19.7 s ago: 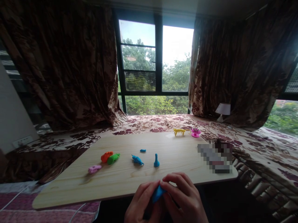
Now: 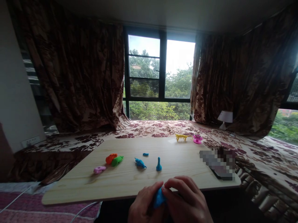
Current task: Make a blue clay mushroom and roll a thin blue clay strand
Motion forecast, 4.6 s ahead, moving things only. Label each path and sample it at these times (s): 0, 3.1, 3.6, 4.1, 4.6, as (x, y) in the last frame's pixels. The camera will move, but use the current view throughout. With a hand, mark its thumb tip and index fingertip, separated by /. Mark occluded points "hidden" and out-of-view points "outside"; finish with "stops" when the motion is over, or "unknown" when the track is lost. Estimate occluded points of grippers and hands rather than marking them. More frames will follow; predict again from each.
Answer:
right hand: (172, 192)/(163, 191) (170, 196)/(163, 188) (174, 192)/(164, 187) (167, 199)/(163, 180) (170, 193)/(161, 187)

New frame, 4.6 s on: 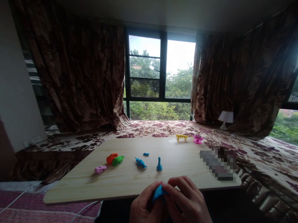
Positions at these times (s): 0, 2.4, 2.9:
large blue clay lump: (159, 193) (167, 196) (167, 203)
left hand: (164, 196)/(163, 184) (160, 188)/(168, 183) (163, 186)/(168, 188)
right hand: (171, 192)/(162, 186) (176, 192)/(169, 178) (173, 196)/(165, 190)

